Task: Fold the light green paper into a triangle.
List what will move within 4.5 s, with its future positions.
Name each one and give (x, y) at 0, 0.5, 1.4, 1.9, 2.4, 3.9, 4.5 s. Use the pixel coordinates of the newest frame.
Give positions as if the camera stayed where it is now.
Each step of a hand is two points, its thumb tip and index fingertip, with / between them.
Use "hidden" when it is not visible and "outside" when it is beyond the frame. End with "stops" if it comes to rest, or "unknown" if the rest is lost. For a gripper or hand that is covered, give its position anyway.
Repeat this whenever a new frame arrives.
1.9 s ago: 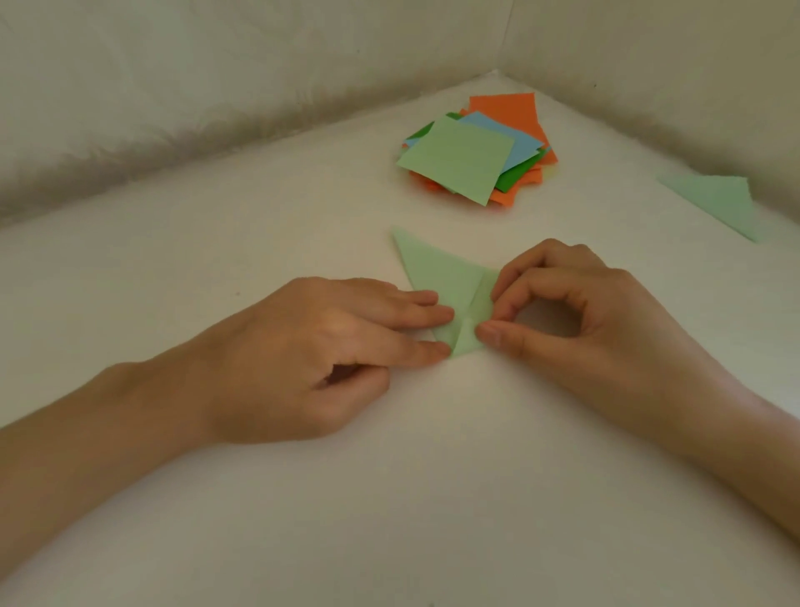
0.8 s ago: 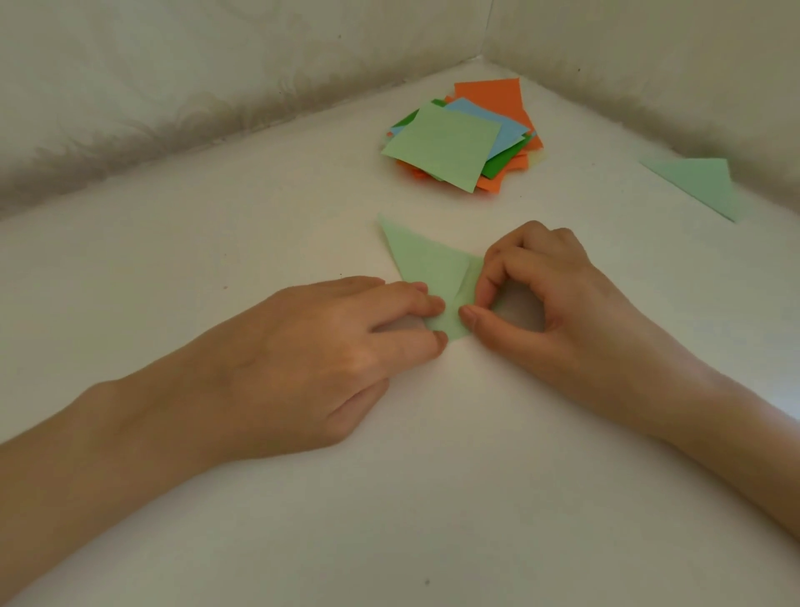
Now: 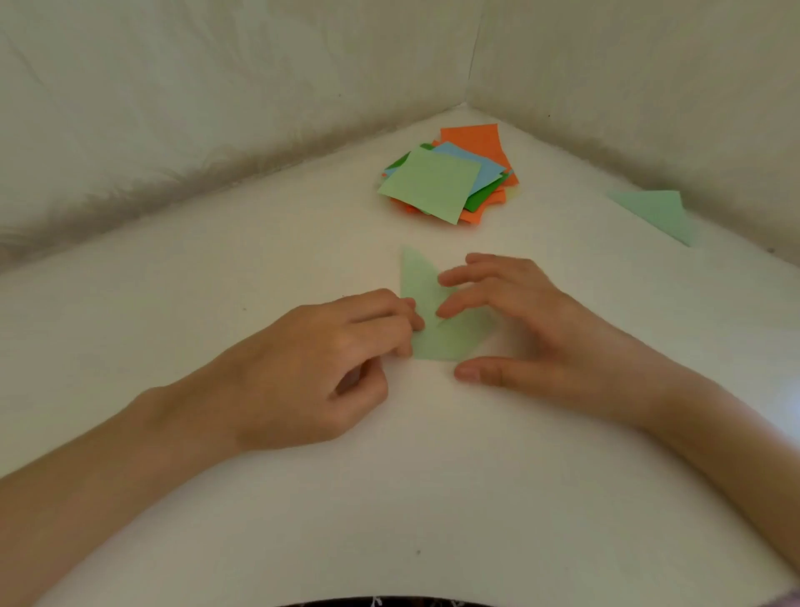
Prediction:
light green paper sheet: (440, 318) (428, 317) (425, 305) (426, 294) (427, 297) (442, 229) (452, 259)
left hand: (383, 350)/(405, 352) (412, 338)/(400, 342) (400, 314)/(381, 315) (400, 304)/(380, 273) (410, 300)/(417, 273) (419, 278)/(398, 282) (417, 282)/(420, 312)
right hand: (463, 362)/(438, 317) (435, 323)/(433, 321) (425, 297)/(431, 312) (432, 293)/(435, 303) (433, 282)/(438, 286) (494, 259)/(502, 286) (459, 264)/(433, 296)

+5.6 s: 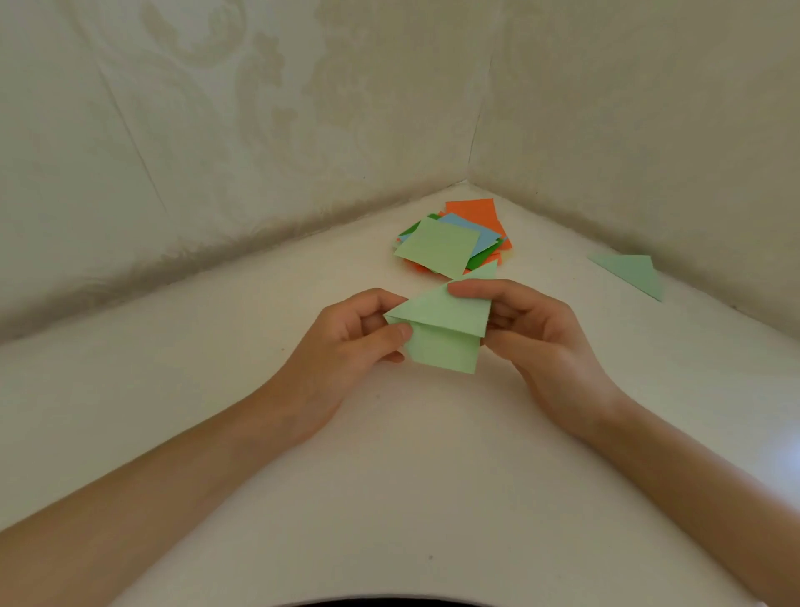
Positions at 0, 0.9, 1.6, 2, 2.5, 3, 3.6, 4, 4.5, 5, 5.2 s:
light green paper sheet: (446, 324) (459, 336) (451, 309) (464, 316) (438, 294) (451, 299) (458, 304) (464, 337) (455, 342) (456, 369) (473, 359)
left hand: (409, 329)/(427, 319) (408, 322)/(423, 299) (406, 328)/(416, 302) (422, 328)/(421, 297) (412, 319)/(417, 305) (432, 321)/(429, 328) (418, 326)/(429, 339) (420, 400)/(432, 373) (421, 403)/(429, 385) (395, 386)/(421, 379) (399, 396)/(420, 388)
right hand: (485, 346)/(450, 297) (474, 309)/(466, 317) (516, 246)/(475, 264) (430, 344)/(454, 277) (451, 328)/(474, 279) (456, 327)/(472, 282) (440, 315)/(457, 277) (472, 342)/(473, 295) (531, 369)/(469, 361) (454, 378)/(437, 357) (467, 384)/(435, 367)

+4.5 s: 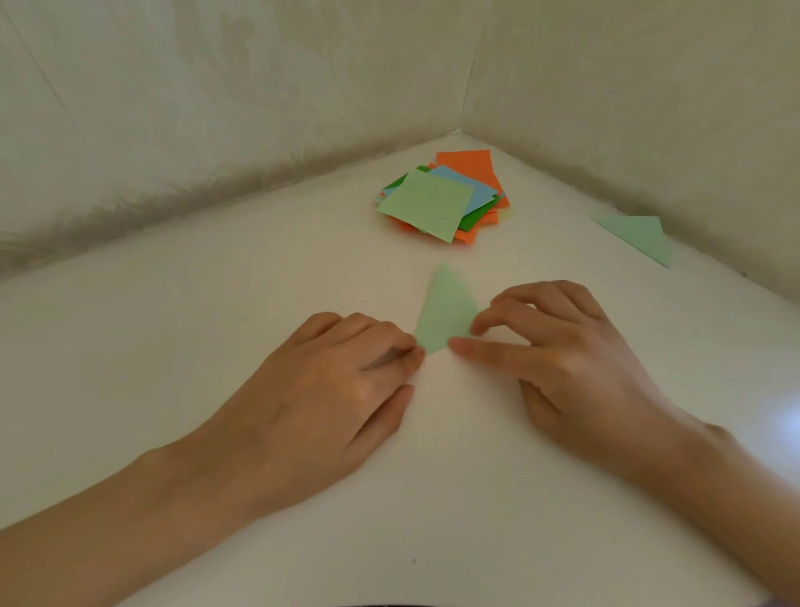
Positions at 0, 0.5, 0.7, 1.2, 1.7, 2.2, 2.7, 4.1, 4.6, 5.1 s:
light green paper sheet: (446, 313) (446, 346) (466, 334) (468, 348) (474, 352) (537, 256) (636, 233) (644, 235) stops
light green paper sheet: (428, 204) (428, 204) (428, 204) (428, 204) (428, 204) (428, 204) (428, 204) (408, 288) (412, 329) (409, 321)
left hand: (406, 382)/(415, 360) (377, 360)/(405, 353) (380, 372)/(404, 364) (396, 394)/(413, 366) (433, 372)/(424, 369) (461, 257)/(474, 246) (436, 273)/(454, 251) (376, 300)/(386, 264) (385, 358)/(390, 349) (418, 319)/(377, 350)
right hand: (531, 343)/(460, 332) (444, 352)/(424, 328) (458, 360)/(422, 339) (492, 319)/(482, 309) (474, 330)/(479, 318) (587, 282)/(576, 285) (657, 260)/(643, 258) (464, 292)/(446, 287) (464, 360)/(450, 348) (436, 308)/(456, 334)

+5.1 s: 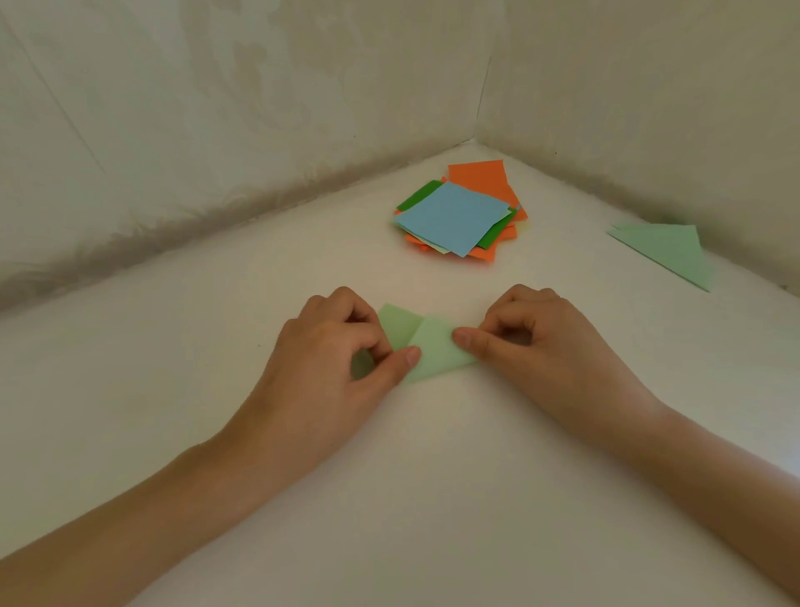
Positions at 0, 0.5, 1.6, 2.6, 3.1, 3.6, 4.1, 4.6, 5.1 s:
light green paper sheet: (425, 344) (405, 339) (433, 337) (431, 329) (430, 331) (446, 377) (467, 375) (417, 327) (431, 330)
left hand: (435, 346)/(392, 378) (449, 349)/(435, 266) (480, 328)/(457, 293) (452, 314)/(440, 287) (439, 302)/(438, 291) (481, 305)/(454, 330) (483, 261)/(489, 279) (351, 189)/(352, 202) (390, 229)/(354, 223)
right hand: (453, 332)/(474, 360) (448, 349)/(458, 349) (471, 318)/(508, 265) (507, 301)/(511, 313) (506, 302)/(513, 314) (500, 286)/(484, 306) (470, 285)/(467, 312) (448, 334)/(445, 366) (477, 325)/(484, 370)

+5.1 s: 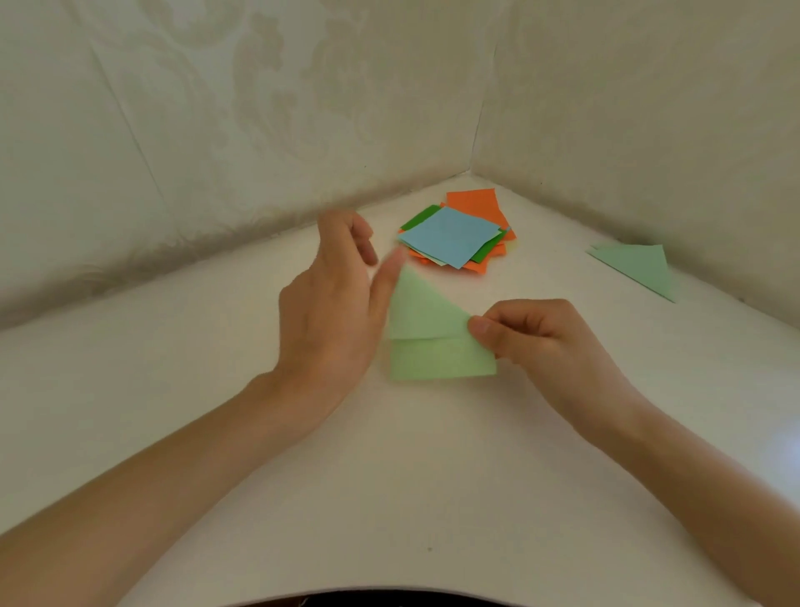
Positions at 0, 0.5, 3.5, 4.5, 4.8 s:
light green paper sheet: (429, 329) (462, 341) (427, 351) (427, 327) (408, 315)
left hand: (396, 238)/(367, 233) (397, 335)/(435, 324) (426, 392)/(433, 356) (461, 333)/(416, 240) (421, 303)/(393, 247)
right hand: (468, 320)/(473, 359) (488, 324)/(487, 357) (461, 387)/(456, 359) (451, 366)/(449, 327) (436, 349)/(432, 303)

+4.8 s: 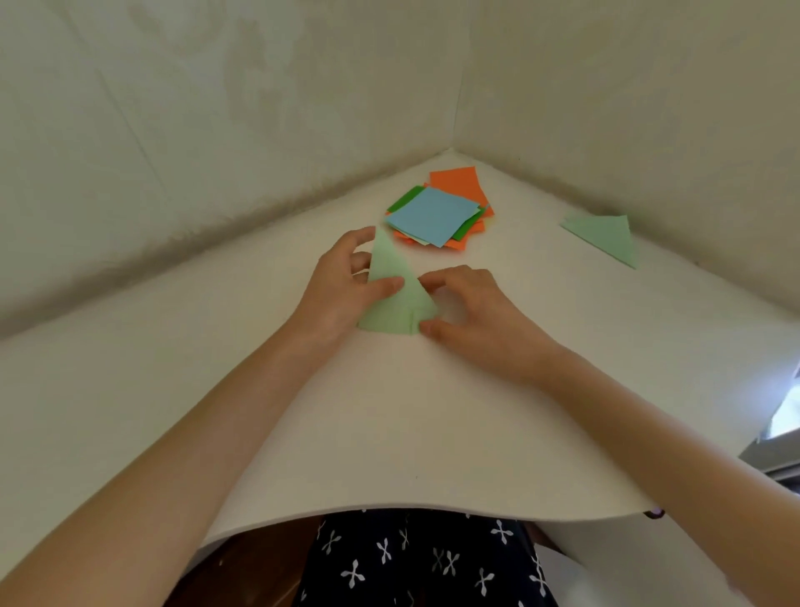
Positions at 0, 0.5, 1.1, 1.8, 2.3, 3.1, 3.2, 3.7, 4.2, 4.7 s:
light green paper sheet: (395, 293) (407, 260) (406, 313) (411, 324) (412, 332) (461, 320) (456, 325) (450, 320) (457, 279) (459, 301)
left hand: (406, 282)/(379, 232) (397, 250)/(389, 225) (413, 278)/(420, 283) (422, 286)/(424, 295) (435, 274)/(433, 289) (433, 271)/(433, 283) (429, 275)/(428, 284) (420, 284)/(419, 283) (407, 270)/(410, 261) (418, 287)/(413, 272)
right hand: (421, 321)/(416, 281) (447, 270)/(426, 270) (443, 301)/(440, 315) (435, 288)/(429, 293) (431, 294)/(427, 301) (454, 266)/(449, 268) (448, 268)/(443, 272) (443, 282)/(437, 276) (462, 273)/(454, 256) (481, 271)/(448, 273)

